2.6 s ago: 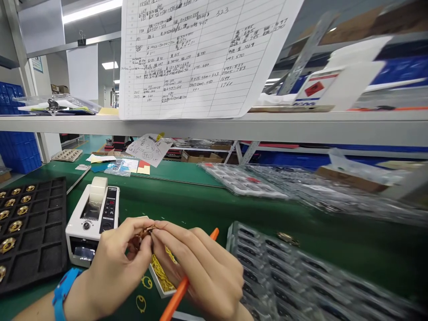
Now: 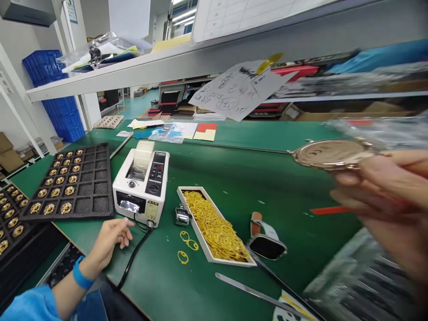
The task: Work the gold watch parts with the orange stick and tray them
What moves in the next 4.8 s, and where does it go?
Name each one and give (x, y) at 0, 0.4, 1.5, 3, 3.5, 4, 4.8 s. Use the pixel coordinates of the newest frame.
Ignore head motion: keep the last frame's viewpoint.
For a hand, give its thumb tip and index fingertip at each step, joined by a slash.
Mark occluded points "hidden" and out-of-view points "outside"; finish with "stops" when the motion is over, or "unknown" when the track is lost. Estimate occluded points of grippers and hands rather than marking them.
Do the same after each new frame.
orange stick: (374, 206) outside (313, 199) outside outside outside (380, 219)
gold watch case: (331, 154) (342, 156) (271, 197) hidden hidden hidden hidden
gold watch case: (66, 208) (66, 208) (66, 208) (66, 208) (64, 210) (79, 189) hidden
left hand: (131, 215)/(136, 225) (152, 200)/(147, 207) (230, 205)/(210, 216) (145, 202)/(160, 203) (69, 211)/(66, 208) (88, 187)/(85, 192) (215, 162)/(232, 141)
right hand: (339, 157)/(335, 172) (344, 164)/(329, 180) (273, 202)/(271, 223) (354, 188)/(316, 193) unknown

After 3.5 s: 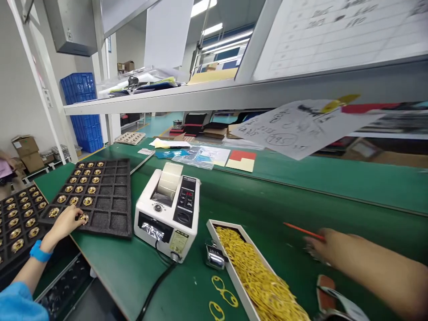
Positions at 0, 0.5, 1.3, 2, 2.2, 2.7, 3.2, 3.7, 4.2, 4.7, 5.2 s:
orange stick: hidden hidden hidden hidden hidden hidden hidden (371, 312) (401, 302) outside (292, 237)
gold watch case: (82, 218) (105, 202) hidden hidden (408, 230) (354, 226) (354, 233) (347, 231) (362, 246) (300, 214) (337, 229)
yellow plastic ring: hidden hidden (296, 212) (304, 226) (301, 224) (274, 218) (273, 224) (270, 225) (296, 234) (330, 246) hidden
left hand: (86, 219)/(83, 216) (113, 201)/(108, 205) (287, 208)/(311, 186) (319, 230)/(313, 198) (308, 226)/(303, 198) (312, 228)/(292, 209) (310, 234)/(297, 221) (288, 236)/(300, 219) (283, 246)/(318, 221) (264, 225)/(270, 195) (294, 234)/(287, 205)

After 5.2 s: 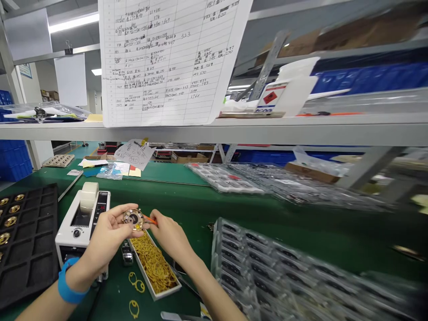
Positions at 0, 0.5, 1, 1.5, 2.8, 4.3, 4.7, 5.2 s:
orange stick: (152, 222) (149, 245) (143, 262) (273, 232) (178, 220) (160, 230) (159, 236) (171, 229)
gold watch case: (134, 220) (130, 212) (131, 214) (112, 199) (138, 215) (132, 216) stops
left hand: (140, 225)/(139, 205) (130, 212)/(130, 199) (135, 214)/(129, 201) (119, 202)/(111, 187) (138, 221)/(141, 199) (134, 215)/(133, 208) (132, 219)/(136, 223) (135, 218)/(136, 229)
right hand: (154, 224)/(151, 225) (139, 227)/(134, 219) (133, 238)/(124, 238) (258, 235)/(262, 232) (146, 211)/(144, 220) (140, 214)/(143, 213) (139, 216)/(139, 216) (140, 215)/(144, 226)

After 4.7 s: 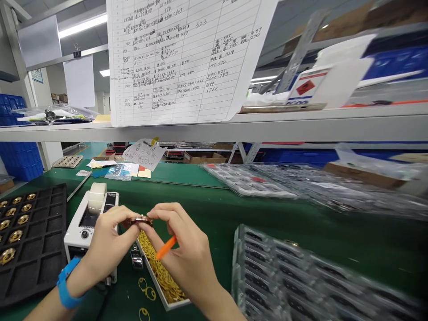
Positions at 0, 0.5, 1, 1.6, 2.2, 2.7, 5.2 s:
orange stick: (171, 243) (184, 236) (165, 244) (178, 267) (177, 268) (171, 265) hidden
gold watch case: (141, 219) (143, 221) (137, 224) (141, 232) (139, 230) (138, 228) hidden
round watch case back: (141, 218) (143, 220) (137, 223) (141, 230) (139, 228) (137, 227) hidden
left hand: (141, 222)/(146, 227) (144, 222)/(145, 233) (137, 227)/(141, 233) (144, 233)/(149, 220) (142, 234)/(150, 224) (142, 232)/(147, 223) (83, 264)/(90, 276)
right hand: (149, 220)/(149, 220) (150, 218)/(154, 231) (148, 225)/(144, 229) (153, 229)/(147, 227) (153, 235)/(145, 233) (150, 229)/(144, 229) unknown

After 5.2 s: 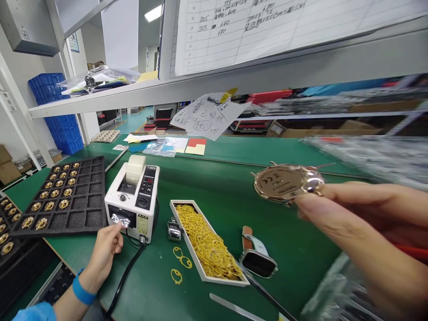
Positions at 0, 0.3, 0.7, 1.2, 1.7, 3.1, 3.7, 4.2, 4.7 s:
orange stick: hidden hidden (285, 186) (259, 193) (259, 196) hidden (225, 191) (317, 234) (263, 224)
gold watch case: hidden (281, 182) (211, 192) (206, 204) (210, 205) hidden (325, 221) stops
gold watch case: (64, 204) (64, 204) (64, 204) (64, 204) (64, 204) (64, 204) (70, 183) (164, 165) (167, 167)
round watch case back: hidden (288, 181) (228, 191) (212, 199) (211, 200) hidden hidden hidden hidden
left hand: (121, 221)/(127, 231) (137, 219)/(138, 228) (204, 199)/(187, 216) (203, 200)/(194, 216) (201, 202)/(193, 217) (65, 205)/(66, 205) (79, 180)/(80, 183) (164, 173)/(171, 153) (166, 175)/(173, 155)

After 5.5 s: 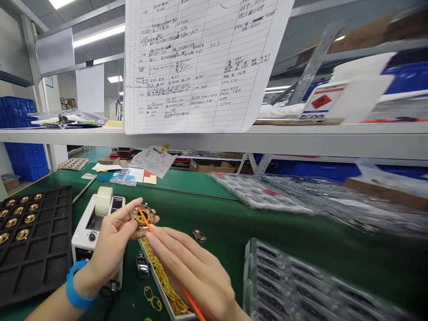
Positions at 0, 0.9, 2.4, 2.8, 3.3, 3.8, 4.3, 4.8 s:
orange stick: (171, 267) (216, 260) (182, 218) (361, 259) (363, 290) (291, 263) (193, 227) (188, 232)
gold watch case: (143, 217) (140, 225) (135, 211) (131, 204) (143, 220) (143, 219) (153, 225) (154, 226)
yellow plastic ring: (142, 218) hidden (133, 245) (133, 245) (133, 245) (133, 245) hidden hidden
left hand: (143, 218)/(143, 198) (149, 226)/(143, 217) (142, 218)/(133, 198) (137, 209)/(125, 190) (153, 225)/(142, 205) (146, 227)/(147, 203) (155, 235)/(158, 208) (155, 237)/(160, 211)
right hand: (159, 247)/(141, 236) (206, 248)/(178, 225) (178, 220)/(182, 228) (330, 251)/(326, 255) (341, 259)/(347, 256) unknown

